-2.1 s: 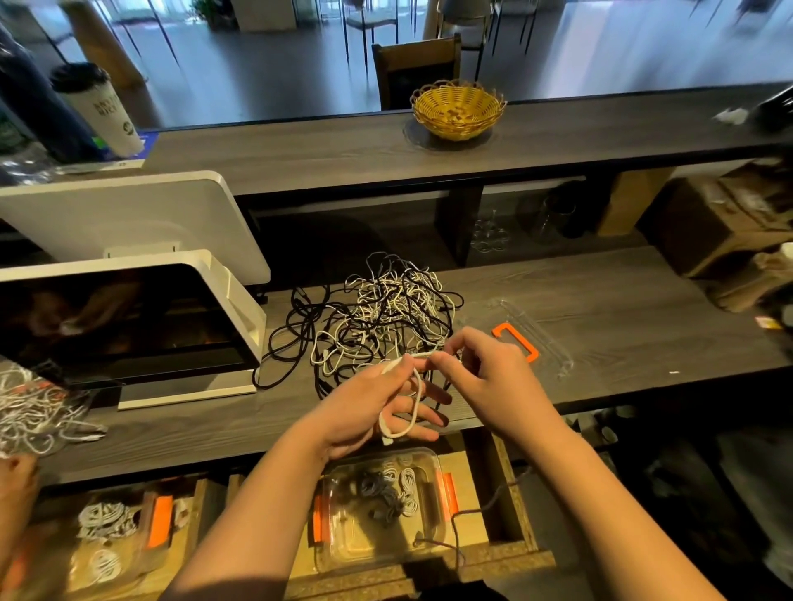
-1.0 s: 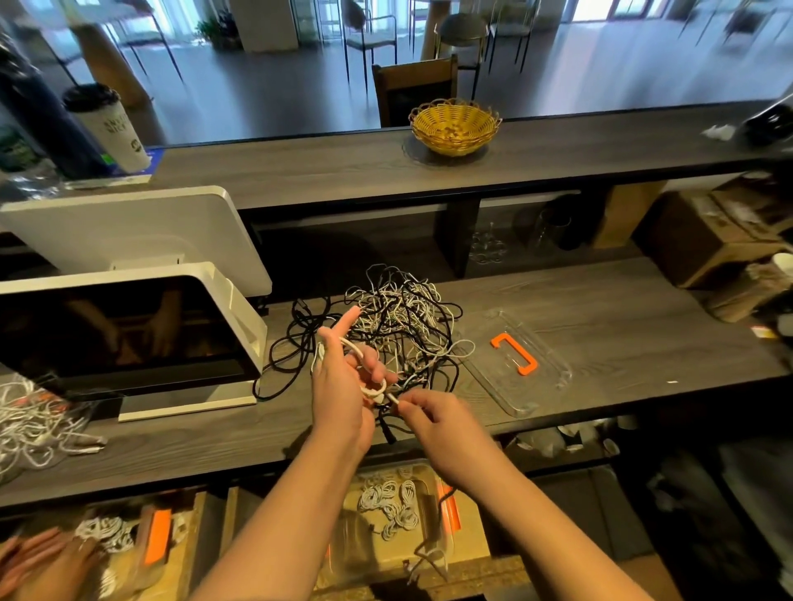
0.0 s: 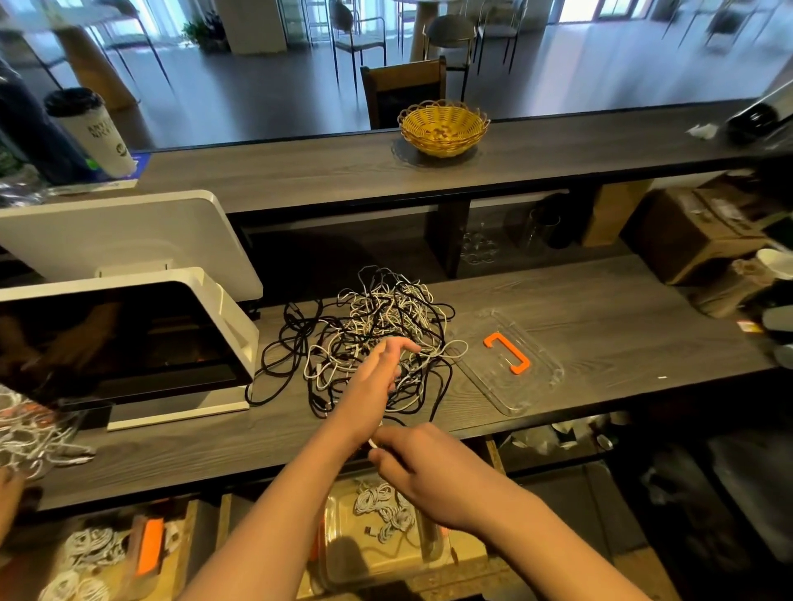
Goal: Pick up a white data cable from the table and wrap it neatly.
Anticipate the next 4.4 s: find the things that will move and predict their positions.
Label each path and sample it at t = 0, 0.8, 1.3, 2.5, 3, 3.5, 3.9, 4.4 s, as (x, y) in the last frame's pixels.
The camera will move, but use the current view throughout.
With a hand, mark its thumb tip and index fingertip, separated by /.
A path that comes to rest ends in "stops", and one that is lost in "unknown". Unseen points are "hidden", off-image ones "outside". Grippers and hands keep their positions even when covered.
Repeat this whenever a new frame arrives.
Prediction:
white data cable: (377, 403) (406, 411) (386, 380) (395, 381) (436, 398) (447, 369) (472, 348) (483, 354)
left hand: (392, 335)/(425, 348) (439, 416)/(429, 442) (378, 337)/(417, 328) (402, 310)/(425, 315) (481, 355)/(475, 383) (448, 331)/(473, 355) (450, 310)/(495, 311) (450, 315)/(476, 310)
right hand: (368, 449)/(368, 455) (412, 396)/(449, 385) (427, 361)/(437, 397) (406, 422)/(414, 446) (449, 361)/(477, 360) (475, 326)/(478, 371) (452, 388)/(454, 398) (478, 393)/(490, 396)

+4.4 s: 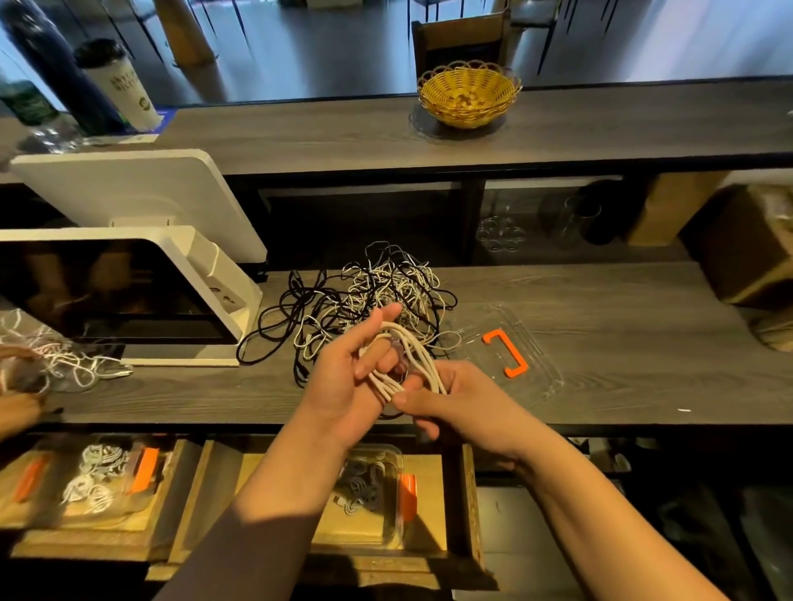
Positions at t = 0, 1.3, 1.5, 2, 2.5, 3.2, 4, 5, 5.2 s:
white data cable: (406, 359) (373, 339) (374, 356) (409, 399) (406, 394) (384, 364) (429, 421) (382, 354) (384, 381)
left hand: (378, 310)/(408, 310) (344, 296)/(361, 341) (363, 302)/(352, 354) (398, 348)/(390, 402) (391, 365)/(400, 407) (372, 341)/(387, 372) (420, 436)/(423, 437) (403, 370)/(408, 348) (407, 384)/(420, 380)
right hand: (392, 401)/(402, 407) (378, 397)/(389, 425) (379, 413)/(388, 433) (415, 359)/(412, 361) (412, 374)/(405, 380) (402, 409)/(393, 399) (414, 365)/(419, 368) (396, 364)/(394, 350) (392, 364)/(393, 354)

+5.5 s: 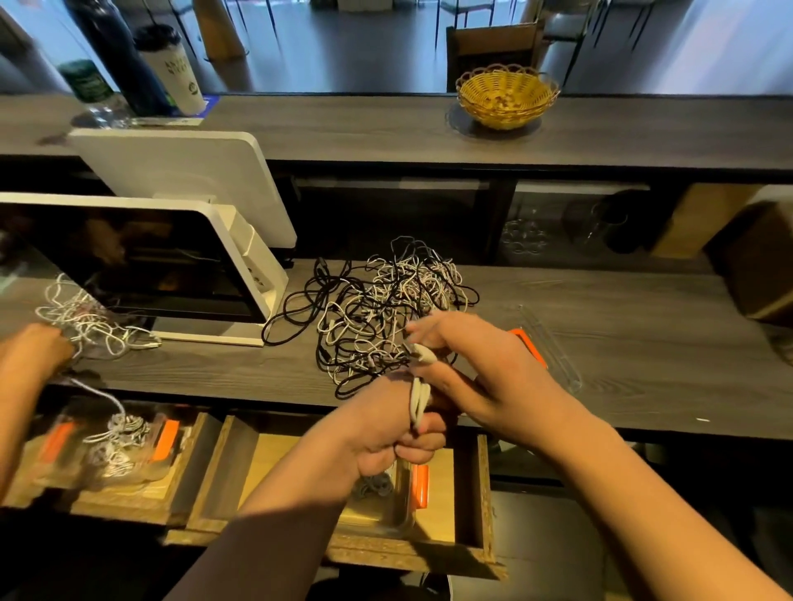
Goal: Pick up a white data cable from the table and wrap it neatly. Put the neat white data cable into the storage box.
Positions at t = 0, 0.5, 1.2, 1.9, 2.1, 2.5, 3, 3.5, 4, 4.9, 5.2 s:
white data cable: (420, 385) (423, 381) (445, 366) (448, 369) (466, 357) (475, 360) (469, 363) (463, 373) (452, 357) (362, 451) (364, 458)
left hand: (448, 402)/(448, 410) (479, 399)/(454, 404) (447, 354)/(462, 364) (457, 355)/(468, 359) (467, 348)/(475, 350) (480, 352)/(478, 345) (468, 336)/(480, 343) (456, 349)/(464, 349) (429, 337)/(435, 336) (337, 447)/(331, 443) (333, 450)/(328, 444)
right hand: (419, 358)/(414, 352) (414, 346)/(423, 357) (460, 347)/(447, 355) (464, 364)/(457, 354) (470, 354)/(477, 336) (494, 361)/(481, 337) (480, 361)/(479, 350) (463, 367)/(468, 362) (466, 353)/(460, 351) (356, 449)/(363, 446) (368, 470)/(379, 432)

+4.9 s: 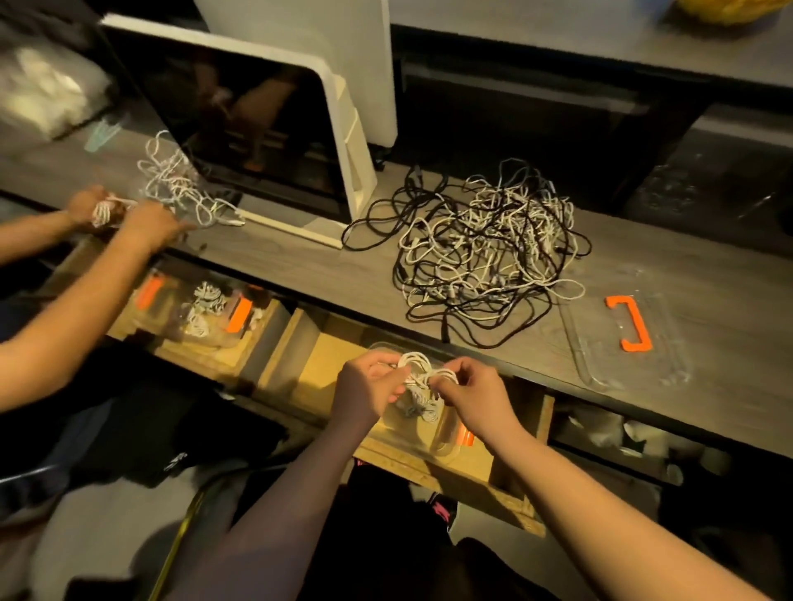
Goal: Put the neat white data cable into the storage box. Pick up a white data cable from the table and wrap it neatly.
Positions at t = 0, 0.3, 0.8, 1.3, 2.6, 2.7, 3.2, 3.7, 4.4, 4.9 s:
white data cable: hidden hidden hidden (485, 264) (510, 203) (521, 206) (534, 214) (517, 253) (527, 284) (544, 274)
left hand: (408, 370)/(403, 364) (401, 371)/(396, 364) (457, 285)/(463, 288) (477, 273)/(479, 277) (452, 207)/(448, 247) (436, 217)/(431, 260) (398, 208)/(404, 247) (438, 199)/(457, 227) (445, 209)/(448, 228) (435, 226)/(424, 234)
right hand: (428, 378)/(436, 377) (431, 400)/(448, 366) (490, 298)/(497, 289) (493, 283)/(483, 253) (560, 170)/(589, 184) (584, 168)/(613, 184) (694, 162)/(698, 206) (607, 287)/(594, 311) (562, 356)/(583, 376) (659, 317)/(632, 351)

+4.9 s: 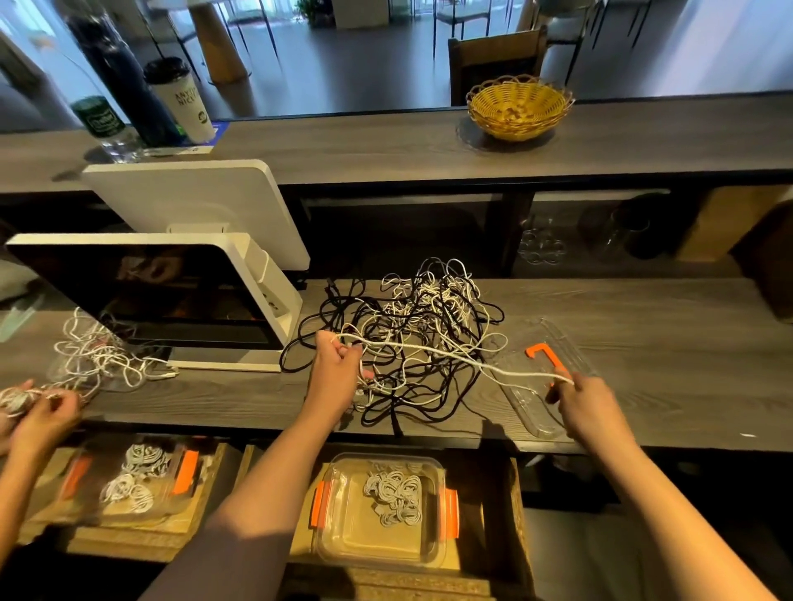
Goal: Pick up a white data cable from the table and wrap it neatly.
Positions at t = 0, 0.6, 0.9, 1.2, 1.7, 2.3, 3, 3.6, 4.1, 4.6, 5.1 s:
white data cable: (454, 357) (443, 352) (440, 348) (452, 354) (453, 341) (438, 320) (453, 369) (463, 397) (449, 398) (376, 363) (374, 431)
left hand: (352, 341)/(345, 350) (431, 336)/(438, 356) (426, 345)/(423, 366) (430, 346)/(420, 356) (393, 339)/(389, 359) (377, 360)/(375, 390) (433, 350)/(434, 398) (444, 355)/(487, 368) (461, 372)/(475, 366) (360, 318)/(401, 334) (387, 336)/(410, 364)
right hand: (554, 367)/(546, 403) (425, 358)/(425, 361) (462, 341)/(462, 382) (483, 344)/(483, 388) (513, 336)/(514, 378) (524, 332)/(521, 368) (453, 386)/(434, 375) (471, 401)/(471, 432) (461, 372)/(463, 406) (395, 396)/(391, 424) (362, 439)/(358, 447)

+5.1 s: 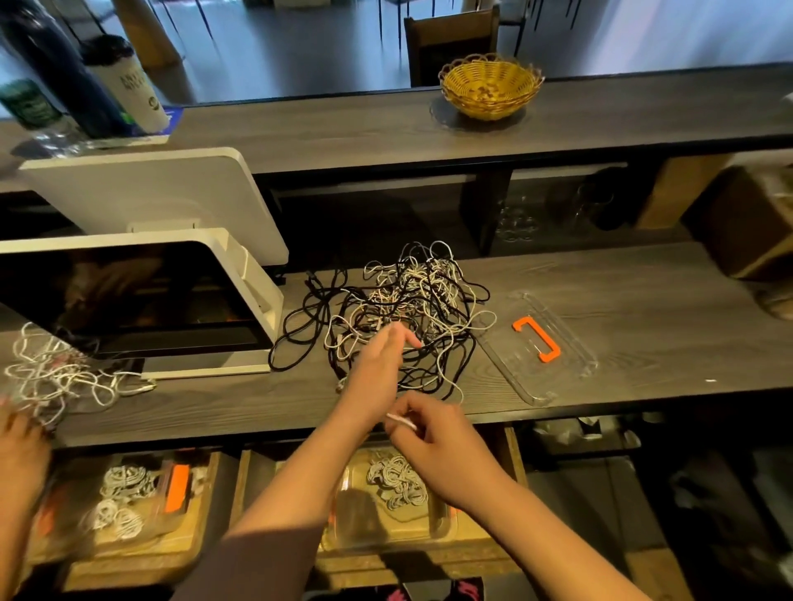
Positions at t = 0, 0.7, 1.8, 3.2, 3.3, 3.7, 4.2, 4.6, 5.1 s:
white data cable: (398, 416) (410, 393) (351, 374) (471, 380) (465, 386) (473, 360) (438, 347) (441, 378) (478, 389)
left hand: (399, 320)/(423, 347) (435, 406)/(447, 457) (316, 322)/(353, 307) (498, 376)/(527, 415) (483, 352)/(521, 372) (464, 317)/(498, 305) (411, 301)/(440, 282) (438, 315)/(461, 304) (489, 340)/(509, 390)
right hand: (387, 425)/(385, 434) (417, 379)/(448, 381) (378, 441)/(376, 462) (491, 336)/(508, 348) (501, 332)/(521, 348) (513, 349)/(514, 376) (471, 406)/(468, 431) (454, 453)/(451, 471) (488, 384)/(481, 387)

